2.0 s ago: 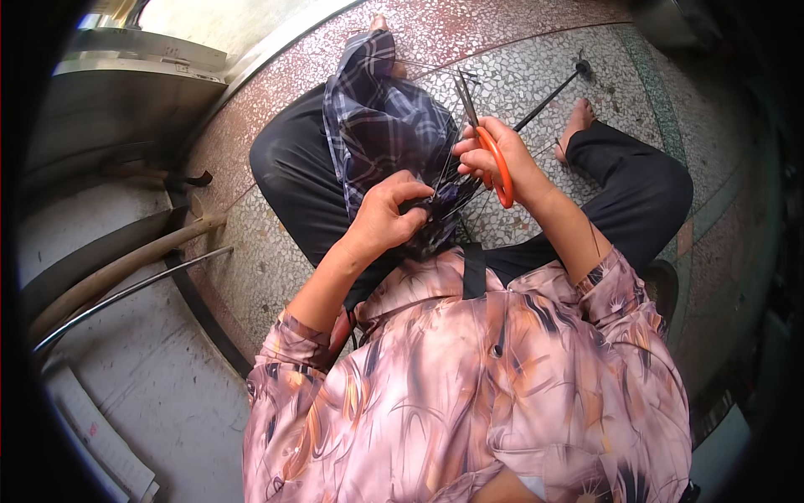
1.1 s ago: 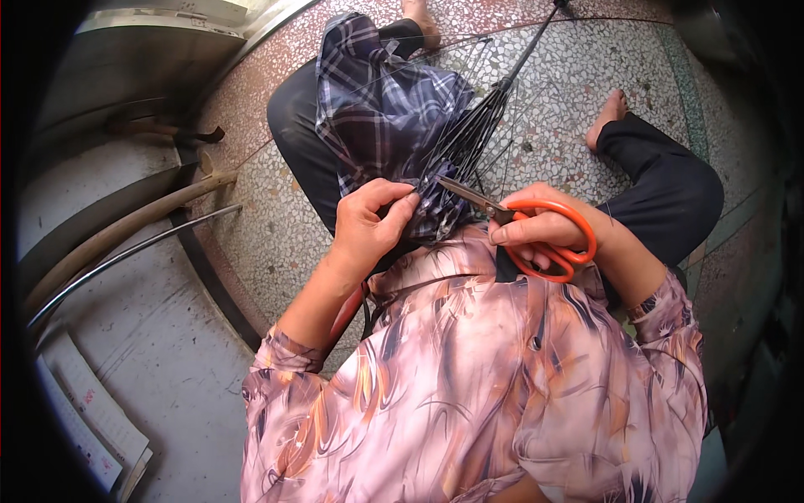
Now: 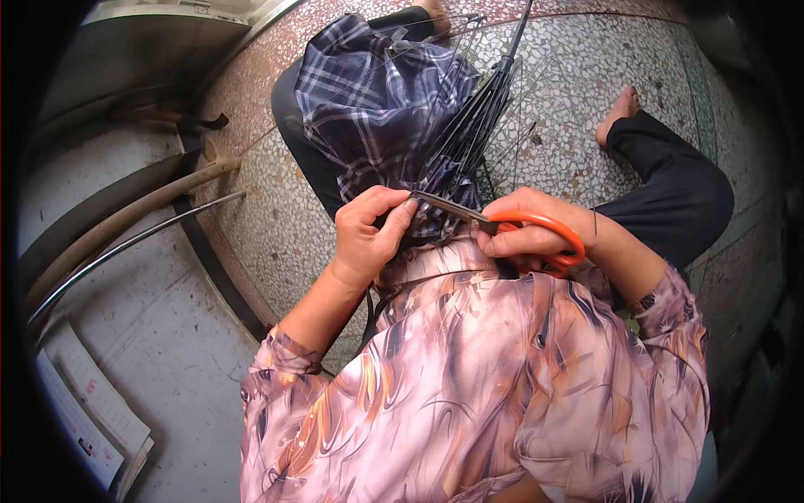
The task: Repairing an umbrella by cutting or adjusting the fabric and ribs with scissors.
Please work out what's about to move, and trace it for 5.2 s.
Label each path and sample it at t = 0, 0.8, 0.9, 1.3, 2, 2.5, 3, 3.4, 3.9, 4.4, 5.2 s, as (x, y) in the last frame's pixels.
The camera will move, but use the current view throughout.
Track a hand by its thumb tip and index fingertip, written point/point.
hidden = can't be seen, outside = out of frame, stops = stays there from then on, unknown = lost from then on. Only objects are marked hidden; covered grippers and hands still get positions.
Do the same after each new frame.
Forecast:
orange-handled scissors: (501, 226) (507, 240) (509, 232) (543, 245) (540, 241) (565, 136) (480, 173) (511, 157) (513, 120) (558, 95) (563, 81)
dark plaid umbrella with exposed ribs: (406, 126) (413, 128) (412, 123) (423, 130) (417, 134) (422, 135) (429, 141) (435, 135) (444, 124) (462, 111) (448, 104)
left hand: (409, 205)/(409, 199) (418, 203)/(429, 195) (422, 192)/(434, 184) (455, 201)/(463, 191) (458, 222)/(457, 214) (452, 228)/(459, 218) (454, 231)/(454, 224) (455, 214)/(450, 196) (476, 210)/(478, 206) (492, 231)/(495, 204) (468, 185)/(463, 174)
right hand: (492, 251)/(497, 257) (497, 262)/(491, 241) (496, 259)/(491, 240) (530, 270)/(532, 263) (532, 271)/(536, 273) (542, 146)/(537, 130) (478, 175)/(468, 154) (505, 161)/(495, 142) (493, 131)/(510, 114) (533, 98)/(543, 86) (543, 74)/(544, 70)

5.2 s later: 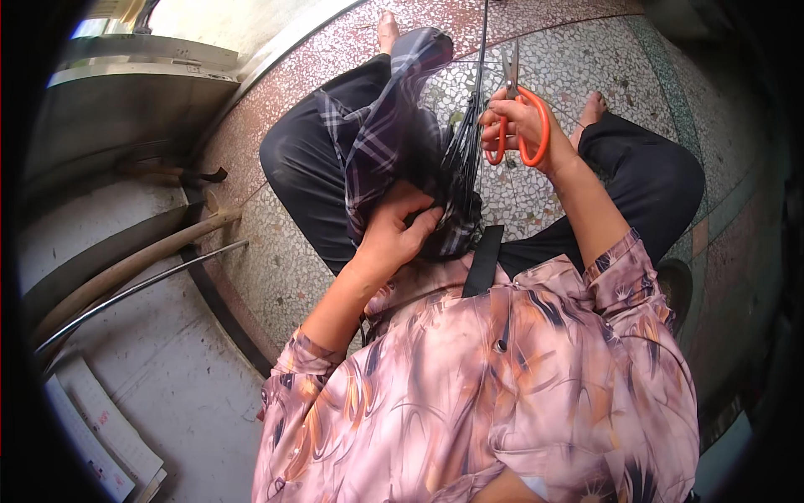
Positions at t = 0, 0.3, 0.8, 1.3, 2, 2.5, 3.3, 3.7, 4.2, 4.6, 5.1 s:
orange-handled scissors: (514, 106) (495, 197) (495, 235) (498, 221) (443, 170) (452, 138) (491, 126) (524, 99) (528, 103) (564, 80) (559, 90)
dark plaid umbrella with exposed ribs: (412, 146) (395, 158) (380, 167) (380, 174) (362, 176) (364, 170) (378, 175) (388, 179) (409, 167) (458, 158) outside
left hand: (438, 215)/(434, 206) (424, 222)/(421, 214) (411, 233)/(411, 224) (414, 250)/(413, 247) (414, 242)/(415, 226) (438, 230)/(445, 214) (451, 234)/(454, 227) (410, 236)/(411, 226) (469, 185)/(455, 195) (476, 145)/(480, 143) unknown
right hand: (493, 103)/(496, 99) (482, 220)/(483, 218) (492, 252)/(488, 240) (499, 227)/(495, 220) (439, 177)/(411, 155) (432, 175)/(426, 149) (463, 132)/(465, 129) (508, 97)/(499, 98) (509, 106)/(501, 101) (553, 57)/(556, 57) (527, 104)/(522, 70)

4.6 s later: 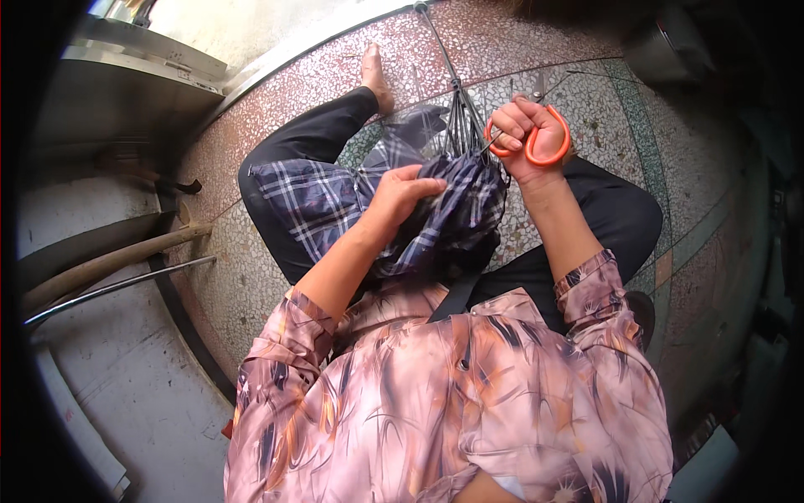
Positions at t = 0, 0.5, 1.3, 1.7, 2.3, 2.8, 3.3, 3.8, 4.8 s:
orange-handled scissors: (528, 123) (519, 134) (422, 170) (435, 164) (460, 165) (430, 184) (411, 186) (446, 209) (430, 249)
dark plaid umbrella with exposed ribs: (421, 195) outside (320, 133) (326, 156) (319, 146) (311, 155) (325, 156) (332, 168) (330, 170)
left hand: (439, 183)/(443, 182) outside (308, 223)/(303, 204) (319, 232)/(314, 206) (347, 211)/(338, 178) (358, 216)/(359, 200) (358, 209)/(354, 198) (360, 214)/(359, 207) (356, 208)/(356, 201)
right hand: (519, 101)/(522, 101) (488, 147)/(486, 114) (410, 164)/(396, 123) (443, 181)/(427, 151) (434, 183)/(444, 158) (406, 204)/(408, 181) (415, 199)/(405, 173) (435, 227)/(418, 215) (424, 259)/(428, 246)

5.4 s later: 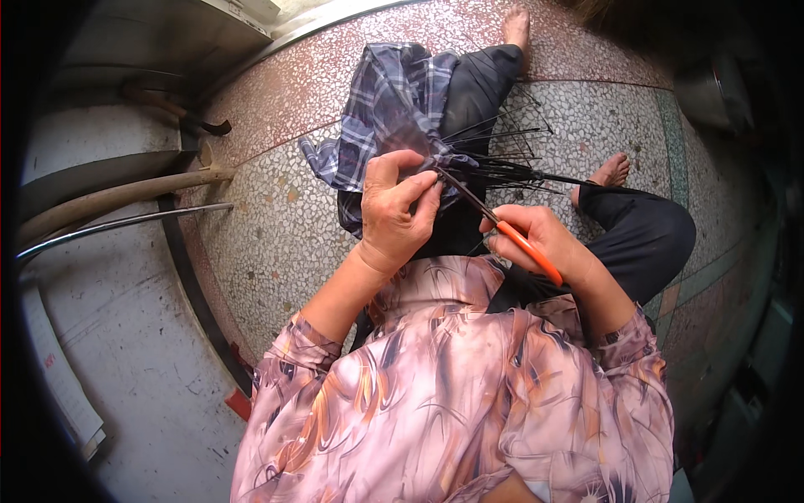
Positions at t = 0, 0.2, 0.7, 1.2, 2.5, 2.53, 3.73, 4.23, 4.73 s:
orange-handled scissors: (501, 225) (507, 221) (504, 217) (503, 213) (504, 167) (504, 165) (512, 225) (490, 232) (490, 221)
left hand: (432, 188)/(431, 177) (431, 189)/(431, 176) (431, 191)/(427, 179) (423, 200)/(419, 190) (418, 179)/(416, 147) (416, 178)/(415, 147) (418, 172)/(415, 161) (421, 177)/(418, 166) (421, 178)/(416, 168)
right hand: (493, 244)/(489, 232) (506, 236)/(501, 220) (504, 223)/(501, 211) (499, 219)/(492, 211) (489, 173)/(492, 147) (491, 175)/(492, 148) (495, 233)/(500, 217) (485, 242)/(486, 231) (491, 227)/(493, 213)

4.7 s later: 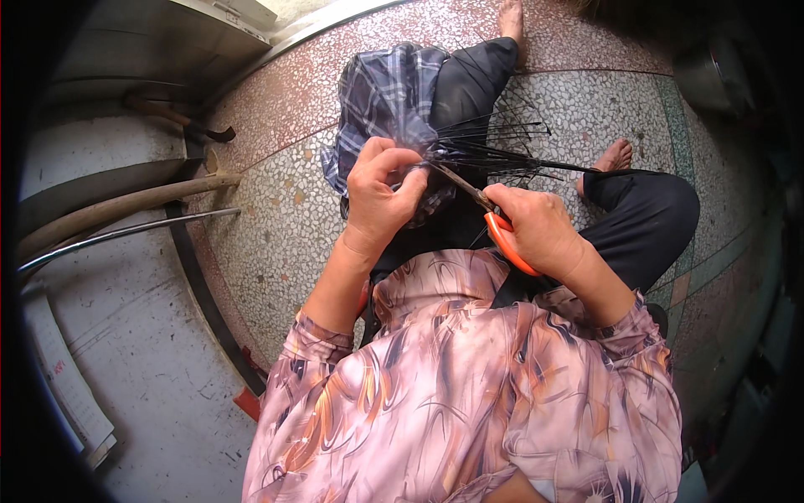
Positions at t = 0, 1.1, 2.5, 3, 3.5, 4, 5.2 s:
orange-handled scissors: (492, 211) (492, 205) (491, 196) (489, 200) (489, 194) (491, 184) (502, 177)
right hand: (493, 217)/(495, 203) (483, 229)/(476, 219) (489, 200)/(486, 185) (485, 208)/(481, 195) (482, 199)/(481, 187) (492, 188)/(491, 173) (500, 185)/(494, 168)

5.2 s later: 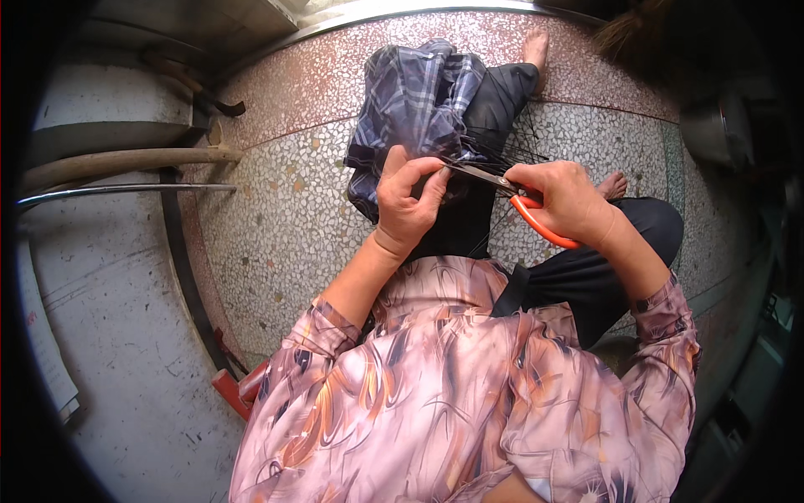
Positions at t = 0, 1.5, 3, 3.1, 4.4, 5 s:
orange-handled scissors: (516, 195) (514, 193) (506, 216) (504, 217) (507, 211) (509, 204)
left hand: (444, 169)/(440, 165) (440, 168)/(434, 164) (432, 156)/(431, 152) (429, 156)/(428, 156) (451, 163)/(452, 153) (443, 179)/(452, 169)
right hand: (514, 202)/(510, 186) (512, 201)/(510, 185) (487, 230)/(489, 236) (485, 232)/(488, 237) (498, 220)/(497, 208) (501, 226)/(496, 220)

